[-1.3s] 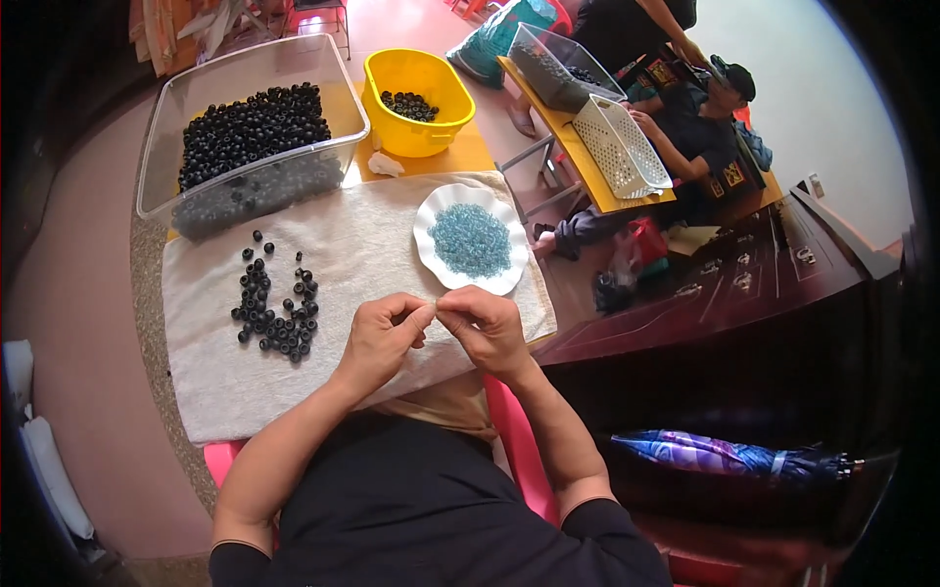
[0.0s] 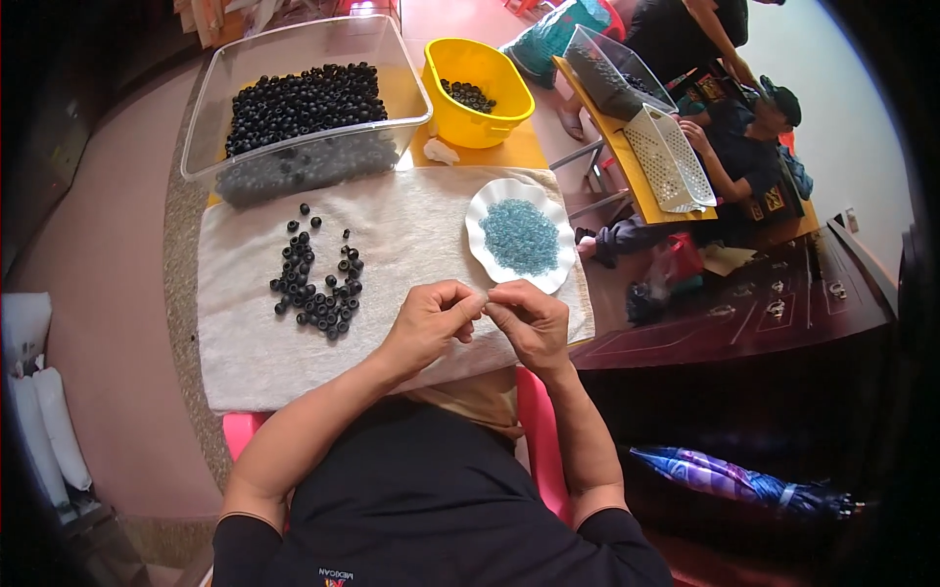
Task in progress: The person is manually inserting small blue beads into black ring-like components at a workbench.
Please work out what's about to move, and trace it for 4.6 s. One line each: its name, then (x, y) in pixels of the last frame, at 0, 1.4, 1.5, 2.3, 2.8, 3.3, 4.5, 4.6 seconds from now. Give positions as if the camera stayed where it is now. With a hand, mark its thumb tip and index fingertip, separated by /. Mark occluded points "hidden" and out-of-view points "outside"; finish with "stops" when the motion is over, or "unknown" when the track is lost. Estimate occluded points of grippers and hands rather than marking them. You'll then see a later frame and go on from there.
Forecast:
left hand: (481, 299)/(482, 312) (469, 294)/(474, 305) (467, 296)/(470, 302) (444, 306)/(442, 303) (428, 309)/(427, 305) (430, 312)/(427, 309) (425, 311)/(435, 304) (425, 312)/(436, 305)
right hand: (490, 309)/(489, 295) (480, 300)/(477, 295) (481, 300)/(477, 296) (455, 320)/(449, 305) (374, 238)/(365, 232) (377, 237)/(369, 233) (428, 298)/(421, 291) (428, 299)/(423, 291)

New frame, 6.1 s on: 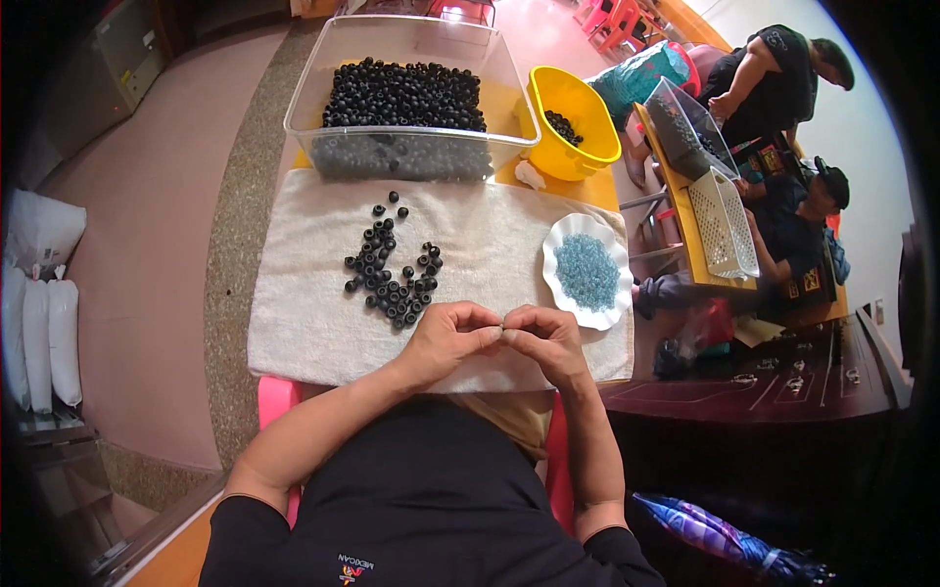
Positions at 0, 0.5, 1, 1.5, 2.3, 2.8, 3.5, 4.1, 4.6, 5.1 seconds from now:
black ring component: (502, 329) (504, 329) (501, 324) (499, 322) (517, 293) hidden hidden hidden hidden hidden
small black insert: (502, 326) (504, 326) (501, 322) (499, 319) (517, 292) hidden hidden hidden hidden hidden
black ring component: hidden hidden hidden hidden hidden hidden (438, 253) (486, 289) (486, 311) (492, 318)
left hand: (497, 333)/(502, 326) (500, 336)/(504, 330) (493, 326)/(497, 321) (491, 322)/(492, 319) (489, 312)/(491, 312) (496, 326)/(496, 321) (499, 328)/(498, 325) (481, 301)/(483, 296) (484, 315)/(487, 306) (484, 315)/(487, 310)
right hand: (509, 337)/(507, 332) (510, 338)/(507, 333) (507, 331)/(508, 319) (496, 334)/(508, 314) (520, 299)/(527, 285) (545, 189)/(548, 179) (454, 260)/(434, 249) (488, 302)/(481, 281) (491, 329)/(489, 305) (519, 321)/(522, 308)

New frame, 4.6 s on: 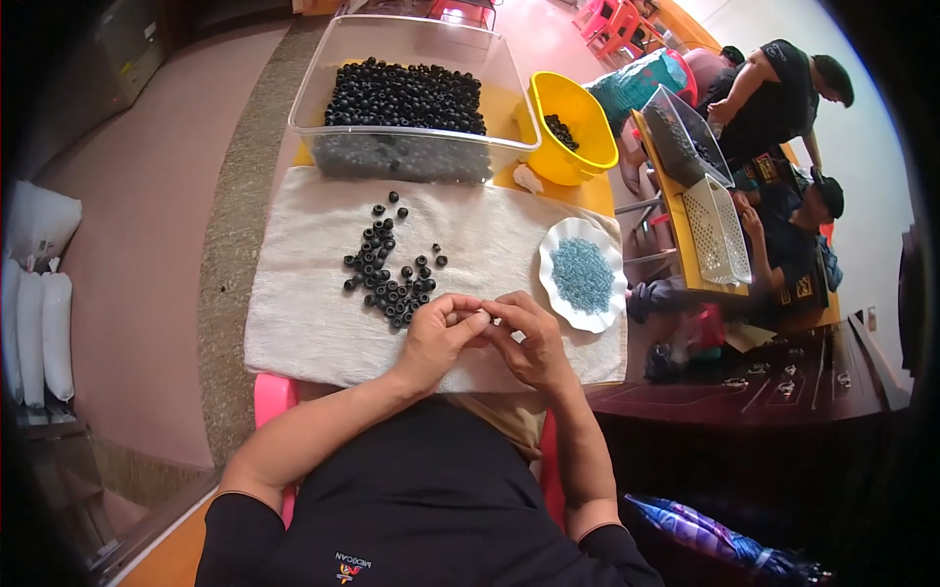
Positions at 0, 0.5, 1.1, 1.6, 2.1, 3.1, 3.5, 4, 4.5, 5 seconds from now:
right hand: (489, 331)/(487, 306) (516, 322)/(519, 310) (553, 315)/(564, 298) (556, 314)/(560, 308) (559, 315)/(559, 310) (501, 336)/(500, 328) (501, 340)/(501, 336) (496, 335)/(492, 330) (505, 333)/(503, 328) (507, 336)/(508, 334)

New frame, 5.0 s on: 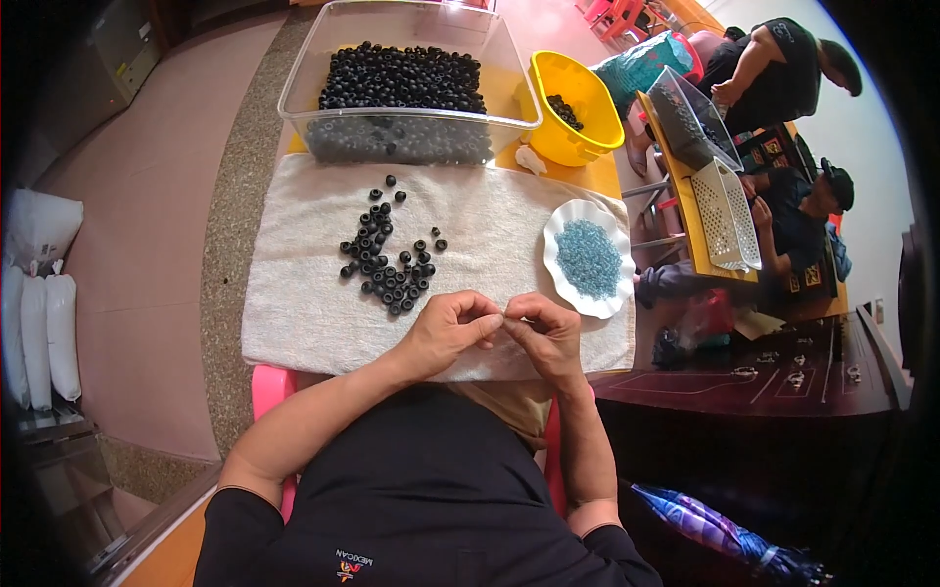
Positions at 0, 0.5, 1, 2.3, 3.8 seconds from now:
right hand: (509, 322)/(510, 320) (508, 325)/(511, 322) (509, 325)/(506, 322) (507, 327)/(506, 317) (517, 287)/(513, 276)

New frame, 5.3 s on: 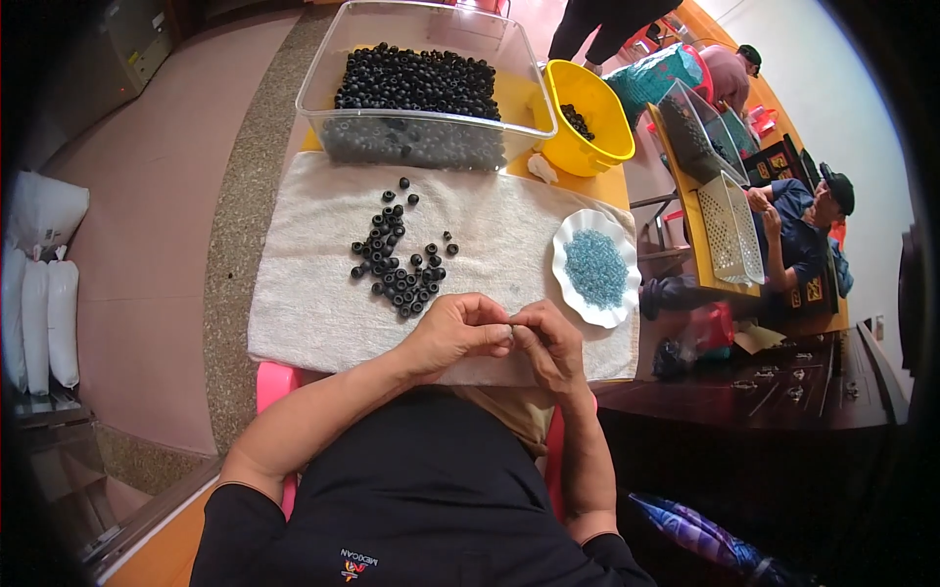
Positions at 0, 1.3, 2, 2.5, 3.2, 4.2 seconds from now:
small black insert: (446, 236) (440, 236) (488, 242) (509, 306) (508, 314) (510, 316)
right hand: (520, 328)/(515, 323) (452, 240)/(450, 235) (496, 245)/(487, 240) (518, 305)/(508, 302) (514, 320)/(515, 313) (515, 331)/(521, 316)

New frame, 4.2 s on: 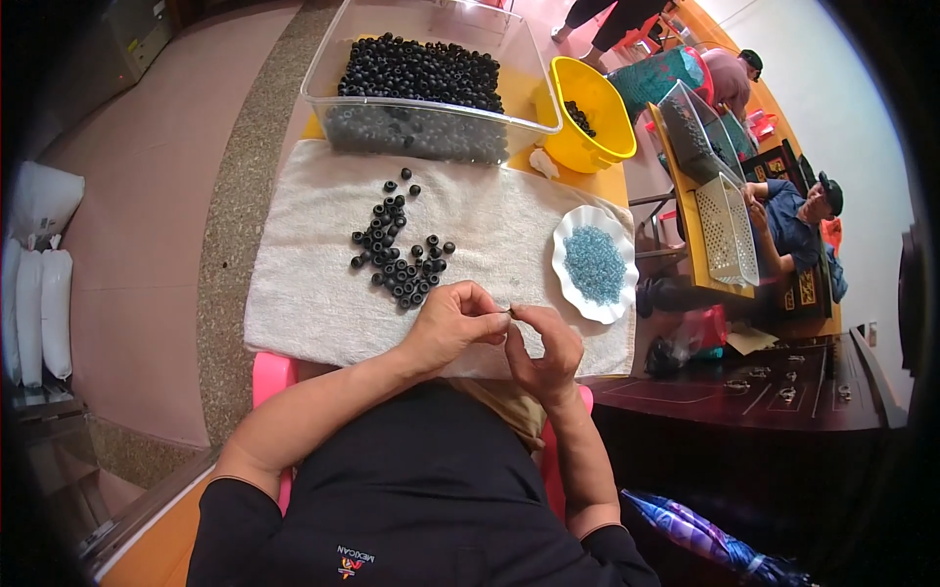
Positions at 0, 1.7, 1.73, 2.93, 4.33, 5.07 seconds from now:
black ring component: (448, 247) (448, 247) (448, 247) (503, 294) hidden hidden
left hand: (504, 318)/(495, 314) (503, 314)/(500, 310) (503, 315)/(500, 312) (495, 297)/(498, 296) (497, 311)/(499, 304) (499, 313)/(500, 306)
right hand: (515, 325)/(521, 310) (595, 169)/(603, 147) (576, 185)/(580, 161) (506, 307)/(511, 283) (576, 309)/(585, 294) (573, 307)/(579, 296)

